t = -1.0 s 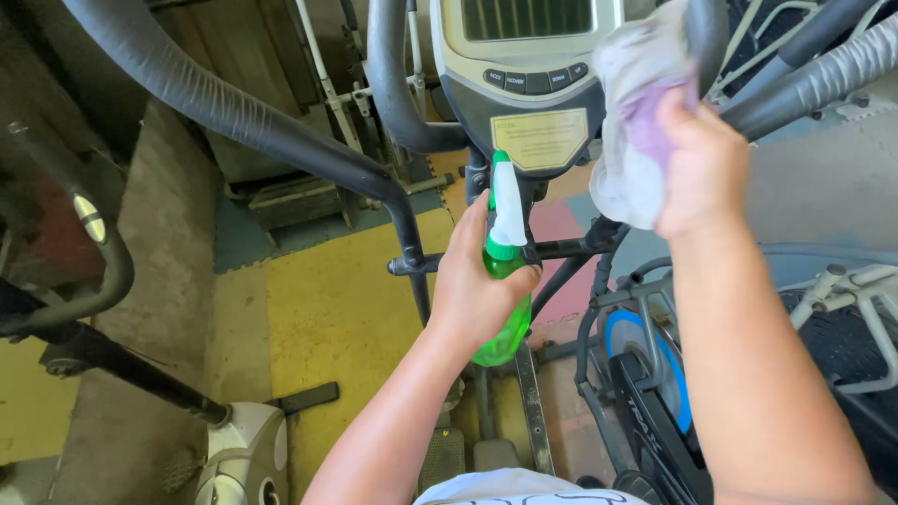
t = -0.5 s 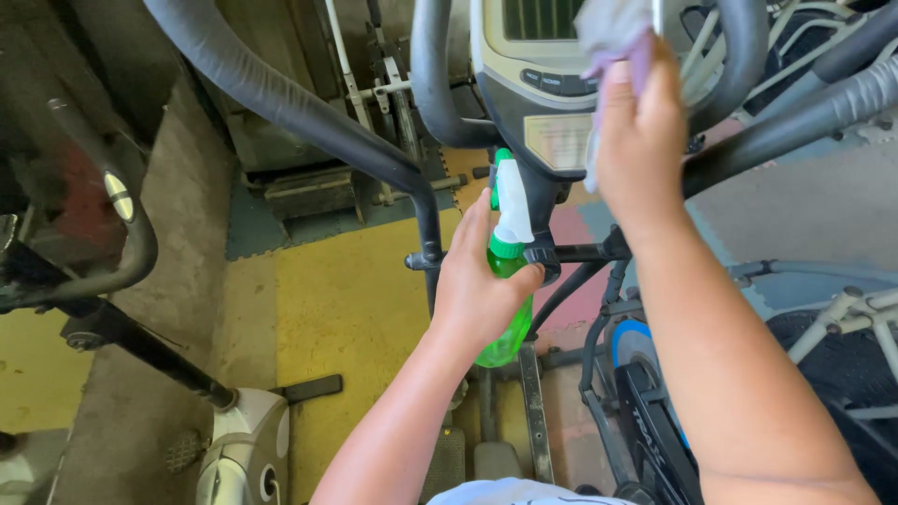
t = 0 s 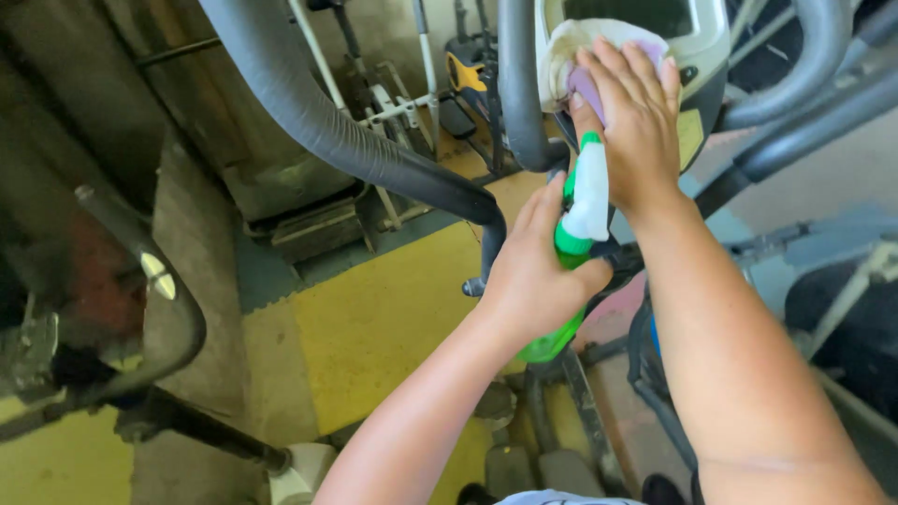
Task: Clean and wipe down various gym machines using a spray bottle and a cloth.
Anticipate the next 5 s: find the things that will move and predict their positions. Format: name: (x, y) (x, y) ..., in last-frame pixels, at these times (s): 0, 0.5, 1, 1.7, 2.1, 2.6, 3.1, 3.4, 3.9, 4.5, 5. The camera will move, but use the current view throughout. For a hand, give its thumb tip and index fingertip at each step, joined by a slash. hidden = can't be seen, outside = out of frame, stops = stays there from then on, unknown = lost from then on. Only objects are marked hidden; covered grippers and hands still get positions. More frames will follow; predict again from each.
left hand: (599, 271)/(559, 176) (601, 230)/(572, 180) (605, 220)/(576, 166) (606, 214)/(578, 192) (600, 216)/(582, 191) (589, 231)/(579, 178) (598, 247)/(591, 185) (605, 260)/(584, 202) (610, 257)/(590, 195) (608, 255)/(585, 192) (608, 254)/(582, 196)
right hand: (578, 103)/(587, 59) (579, 114)/(579, 75) (589, 108)/(590, 72) (581, 114)/(587, 65) (578, 112)/(587, 60) (592, 101)/(597, 57) (635, 119)/(630, 80) (709, 75)/(724, 49) (698, 139)/(708, 103) (629, 160)/(615, 125) (592, 139)/(588, 87)

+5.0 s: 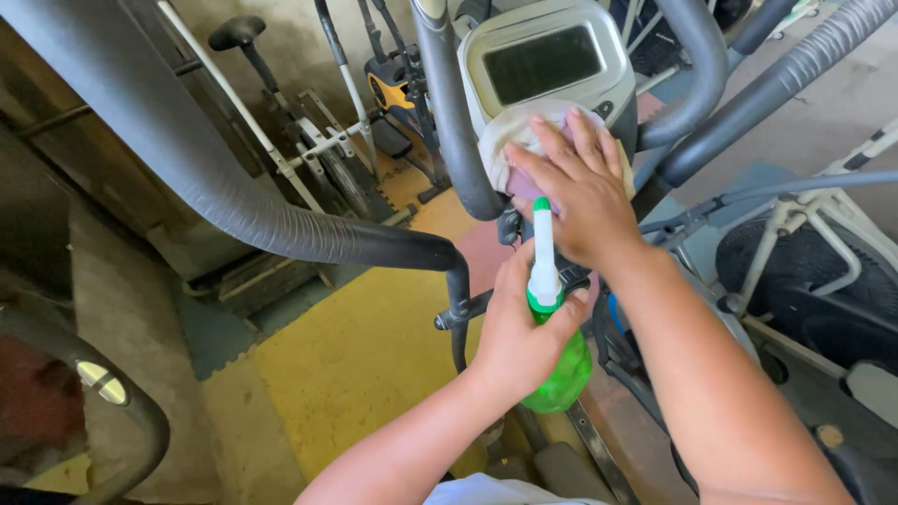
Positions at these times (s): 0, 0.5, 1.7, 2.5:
left hand: (581, 301)/(544, 243) (586, 306)/(544, 247) (605, 304)/(562, 229) (605, 301)/(572, 230)
right hand: (541, 182)/(529, 135) (668, 129)/(700, 80) (530, 163)/(511, 125) (560, 59)/(565, 12)

